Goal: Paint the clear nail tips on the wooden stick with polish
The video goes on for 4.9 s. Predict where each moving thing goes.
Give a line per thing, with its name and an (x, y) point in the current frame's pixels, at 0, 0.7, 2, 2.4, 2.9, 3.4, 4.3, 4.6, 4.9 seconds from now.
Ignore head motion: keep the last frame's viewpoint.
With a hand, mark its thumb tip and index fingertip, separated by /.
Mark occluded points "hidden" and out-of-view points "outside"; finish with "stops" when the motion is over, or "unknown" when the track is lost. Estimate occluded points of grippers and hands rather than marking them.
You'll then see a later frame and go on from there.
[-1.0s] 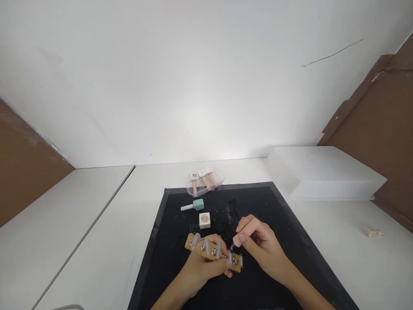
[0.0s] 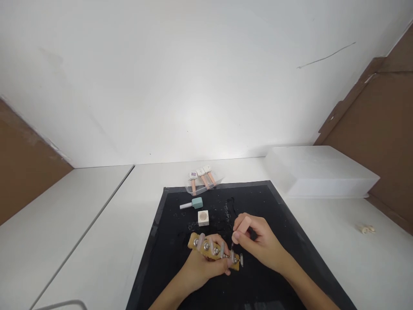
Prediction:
wooden stick with nail tips: (214, 251) (215, 253) (214, 250) (215, 249) (215, 250) (216, 252) (212, 250) (211, 246) (208, 244)
pink polish brush cap: (241, 230) (238, 236) (239, 234) (239, 234) (239, 232) (238, 231) (247, 220) (249, 221) (249, 229)
left hand: (235, 260)/(227, 255) (237, 265)/(229, 259) (232, 259)/(224, 253) (230, 256)/(225, 252) (231, 256)/(224, 253) (233, 260)/(226, 255) (229, 256)/(224, 251) (223, 247)/(225, 244) (225, 255)/(222, 244)
right hand: (233, 232)/(243, 246) (229, 242)/(243, 252) (234, 237)/(237, 246) (235, 238)/(236, 245) (234, 233)/(237, 244) (232, 229)/(238, 243) (247, 215)/(241, 221) (249, 218)/(242, 221) (250, 221)/(248, 236)

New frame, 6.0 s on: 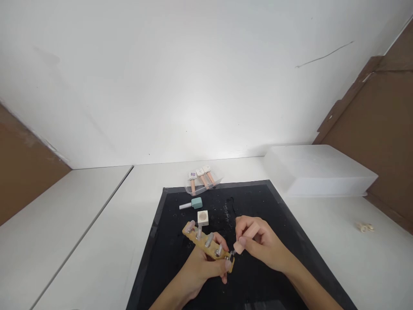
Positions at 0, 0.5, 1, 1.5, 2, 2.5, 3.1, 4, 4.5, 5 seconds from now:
wooden stick with nail tips: (208, 247) (208, 245) (207, 246) (205, 249) (204, 257) (201, 250) (205, 245) (206, 247) (204, 251) (204, 255)
left hand: (234, 263)/(225, 251) (236, 264)/(226, 252) (233, 261)/(227, 250) (230, 261)/(228, 260) (229, 264)/(228, 267) (228, 259)/(221, 258) (223, 258)/(219, 251) (224, 264)/(219, 255) (231, 264)/(224, 257) (237, 271)/(230, 264)
right hand: (234, 237)/(242, 253) (236, 234)/(243, 250) (238, 231)/(245, 245) (240, 227)/(245, 244) (242, 231)/(246, 254) (244, 233)/(241, 242) (238, 239)/(233, 244) (237, 235)/(234, 242) (239, 231)/(240, 240) (241, 227)/(241, 238)

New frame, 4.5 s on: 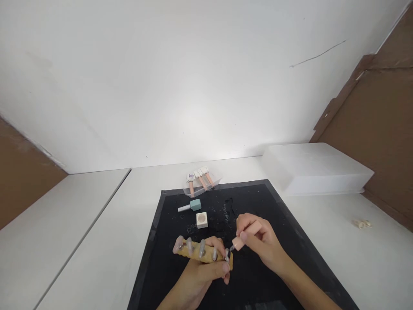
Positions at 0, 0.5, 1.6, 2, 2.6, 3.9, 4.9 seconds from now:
wooden stick with nail tips: (203, 253) (203, 257) (203, 256) (203, 253) (199, 248) (216, 228) (226, 261)
pink polish brush cap: (245, 236) (246, 232) (247, 242) (247, 242) (239, 211) (243, 210) (246, 205)
left hand: (231, 266)/(224, 259) (238, 273)/(230, 265) (235, 268)/(229, 262) (234, 264)/(228, 259) (225, 250)/(220, 237) (207, 232)/(198, 224) (201, 270)/(207, 254)
right hand: (239, 231)/(240, 241) (240, 227)/(242, 238) (239, 235)/(244, 256) (238, 233)/(245, 252) (236, 211)/(227, 213) (236, 210)/(235, 209) (240, 206)/(237, 205)

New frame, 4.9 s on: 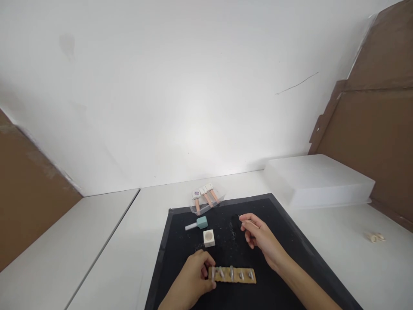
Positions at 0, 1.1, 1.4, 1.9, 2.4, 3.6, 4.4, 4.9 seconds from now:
pink polish brush cap: (248, 221) (241, 228) (241, 229) (233, 258) (232, 257) (225, 261) (232, 256) (231, 256)
white square polish bottle: (208, 238) (210, 237) (201, 230) (200, 228) (206, 231) (205, 244) (202, 237) (204, 238)
left hand: (211, 287)/(216, 272) (207, 244)/(210, 233) (198, 232)/(198, 224) (194, 228)/(200, 224) (202, 232)/(207, 228) (200, 249)/(201, 236) (197, 242)/(197, 235) (201, 244)/(199, 237)
right hand: (243, 222)/(241, 221) (235, 227)/(233, 229) (236, 225)/(230, 228) (232, 258)/(230, 260) (230, 259)/(226, 261) (223, 268)/(233, 275) (230, 258)/(223, 256) (230, 258)/(220, 252)

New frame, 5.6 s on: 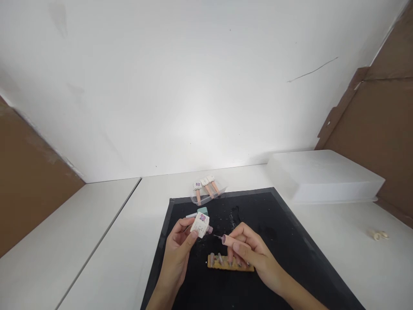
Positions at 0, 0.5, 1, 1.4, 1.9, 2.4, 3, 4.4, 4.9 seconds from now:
wooden stick with nail tips: (230, 263) (230, 263) (230, 263) (230, 263) (228, 263) (222, 242) (204, 243) (214, 255) (213, 255)
pink polish brush cap: (234, 243) (236, 241) (236, 239) (241, 232) (244, 222) (248, 216) (234, 227) (240, 237) (241, 235)
left hand: (197, 229)/(196, 221) (205, 232)/(203, 227) (203, 235)/(203, 221) (196, 245)/(204, 228) (209, 271)/(214, 261) (207, 250)/(209, 244) (219, 250)/(215, 237) (232, 261)/(226, 259) (232, 263)/(226, 261)
right hand: (231, 240)/(231, 245) (234, 246)/(234, 242) (233, 244)/(236, 240) (237, 232)/(238, 232) (239, 220)/(241, 221) (240, 211)/(236, 206) (228, 230)/(223, 222) (237, 232)/(238, 240) (238, 229)/(238, 236)

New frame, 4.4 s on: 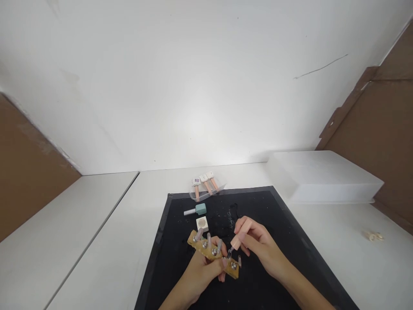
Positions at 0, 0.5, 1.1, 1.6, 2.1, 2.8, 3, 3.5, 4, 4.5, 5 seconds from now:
wooden stick with nail tips: (214, 253) (213, 253) (214, 255) (215, 255) (212, 252) (203, 245) stops
pink polish brush cap: (240, 235) (240, 233) (244, 235) (242, 240) (241, 237) (244, 234) (241, 237) (242, 240) (241, 242) (242, 245) (251, 230)
left hand: (231, 259)/(224, 257) (231, 261)/(224, 258) (232, 265)/(225, 260) (230, 266)/(226, 261) (228, 257)/(223, 255) (224, 258)/(212, 247) (222, 256)/(212, 246) (220, 254)/(215, 250) (221, 254)/(215, 248) (221, 254)/(215, 247) (226, 251)/(217, 247)
right hand: (237, 230)/(237, 238) (238, 227)/(238, 234) (241, 228)/(240, 236) (238, 236)/(244, 249) (239, 233)/(240, 242) (248, 228)/(241, 236) (242, 232)/(234, 236) (243, 238)/(237, 243) (238, 245)/(231, 243) (238, 252)/(232, 248) (254, 226)/(248, 239)

